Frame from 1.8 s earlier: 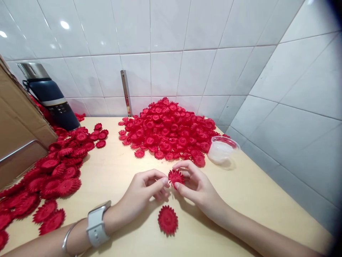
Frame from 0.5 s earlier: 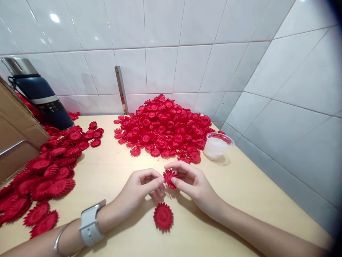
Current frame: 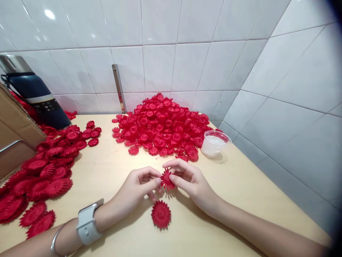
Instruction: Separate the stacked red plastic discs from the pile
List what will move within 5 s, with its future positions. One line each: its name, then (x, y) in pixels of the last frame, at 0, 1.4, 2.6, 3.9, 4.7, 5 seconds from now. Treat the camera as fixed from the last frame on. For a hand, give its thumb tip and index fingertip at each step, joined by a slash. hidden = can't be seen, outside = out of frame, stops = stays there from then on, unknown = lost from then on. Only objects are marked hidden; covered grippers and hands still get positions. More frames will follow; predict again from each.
red plastic disc: (168, 179) (162, 172) (164, 179) (161, 181) (164, 181) (164, 183)
left hand: (165, 181)/(166, 182) (158, 172)/(159, 177) (161, 181)/(164, 180) (159, 178)/(162, 170) (162, 181)/(162, 190) (161, 180)/(163, 189)
right hand: (169, 176)/(164, 169) (169, 172)/(167, 174) (166, 178)/(167, 184) (165, 182)/(173, 195) (164, 181)/(174, 191) (166, 182)/(172, 198)

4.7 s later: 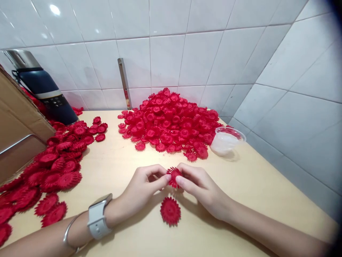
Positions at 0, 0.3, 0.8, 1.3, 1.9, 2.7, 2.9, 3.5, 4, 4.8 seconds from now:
red plastic disc: (174, 177) (174, 179) (178, 176) (171, 174) (178, 160) (174, 156) stops
stack of red plastic discs: (170, 211) (170, 211) (170, 211) (170, 211) (170, 211) (170, 211) (170, 211) (177, 170) (172, 170) (171, 170)
left hand: (172, 177)/(172, 187) (170, 176)/(172, 185) (173, 177)/(173, 177) (168, 171)/(169, 176) (160, 161)/(158, 163) (157, 156)/(156, 145) (155, 156)/(156, 147) (164, 162)/(165, 159) (174, 173)/(175, 164) (174, 180)/(178, 163)
right hand: (174, 177)/(184, 188) (176, 178)/(182, 195) (174, 176)/(184, 193) (178, 178)/(182, 194) (176, 164)/(189, 181) (180, 159)/(188, 137) (174, 169)/(174, 148) (175, 178)/(176, 159) (172, 178)/(174, 163) (175, 170)/(177, 172)

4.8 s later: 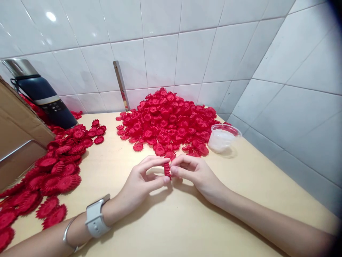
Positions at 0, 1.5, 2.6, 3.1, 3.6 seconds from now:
stack of red plastic discs: (167, 170) (169, 175) (164, 177) (163, 169) (164, 181)
left hand: (170, 180)/(173, 162) (172, 181)/(171, 167) (161, 174)/(164, 161) (155, 167)/(156, 155) (164, 180)/(165, 165)
right hand: (171, 169)/(173, 171) (170, 173)/(173, 177) (176, 193)/(177, 193) (175, 176)/(179, 179) (168, 194)/(177, 190)

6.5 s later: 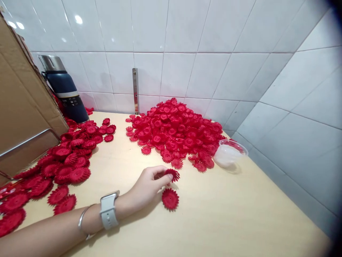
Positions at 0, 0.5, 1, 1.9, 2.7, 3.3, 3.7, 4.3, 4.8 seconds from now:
red plastic disc: (172, 175) (173, 175) (170, 172) (174, 176) (175, 181) (181, 163) (180, 169) (178, 177) (179, 177)
red plastic disc: hidden hidden hidden hidden hidden (160, 165) (166, 166) (167, 171) (168, 175)
left hand: (176, 177)/(179, 181) (174, 176)/(178, 183) (170, 173)/(175, 179) (180, 179)/(188, 185) (173, 176)/(174, 183) (162, 160)/(161, 166) (166, 167)/(163, 167) (177, 179)/(178, 176) (176, 181)/(179, 176)

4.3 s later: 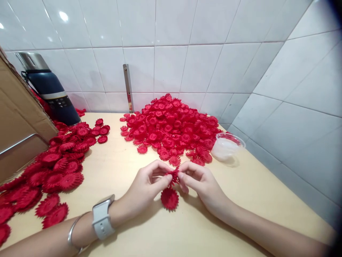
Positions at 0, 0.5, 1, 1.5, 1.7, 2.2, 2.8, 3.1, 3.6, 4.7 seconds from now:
red plastic disc: (164, 170) (166, 175) (166, 175) (152, 173) (152, 173) (155, 179) (156, 180) (155, 179) (154, 176) (156, 180)
left hand: (174, 178)/(176, 175) (173, 181)/(176, 175) (174, 180)/(176, 173) (160, 171)/(171, 174) (167, 171)/(169, 167) (170, 177)/(171, 187) (173, 181)/(177, 177) (174, 179)/(176, 174) (171, 173)/(169, 179) (173, 181)/(177, 182)
right hand: (177, 173)/(180, 179) (174, 179)/(182, 171) (176, 178)/(187, 194) (178, 171)/(183, 188) (178, 171)/(186, 188) (175, 182)/(183, 194) (176, 178)/(189, 195) (177, 175)/(185, 193) (176, 175)/(187, 193) (174, 176)/(187, 194)

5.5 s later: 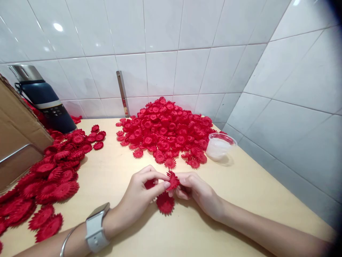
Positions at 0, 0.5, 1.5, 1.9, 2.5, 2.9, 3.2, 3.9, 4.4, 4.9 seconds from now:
red plastic disc: (172, 181) (172, 181) (170, 178) (171, 180) (169, 183) (169, 185) (171, 182) (170, 186) (169, 186) (169, 189)
left hand: (169, 182)/(171, 184) (167, 178)/(169, 185) (165, 179)/(168, 177) (168, 184)/(172, 184) (167, 183)/(172, 190) (165, 184)/(170, 190) (166, 183)/(171, 186) (168, 185)/(170, 193) (167, 183)/(170, 187) (167, 188)/(169, 194)
right hand: (178, 179)/(175, 197) (179, 182)/(179, 197) (169, 177)/(178, 192) (169, 177)/(179, 192) (170, 182)/(180, 197) (165, 186)/(176, 205) (167, 183)/(179, 200) (173, 185)/(182, 200) (169, 185)/(180, 202) (169, 188)/(183, 204)

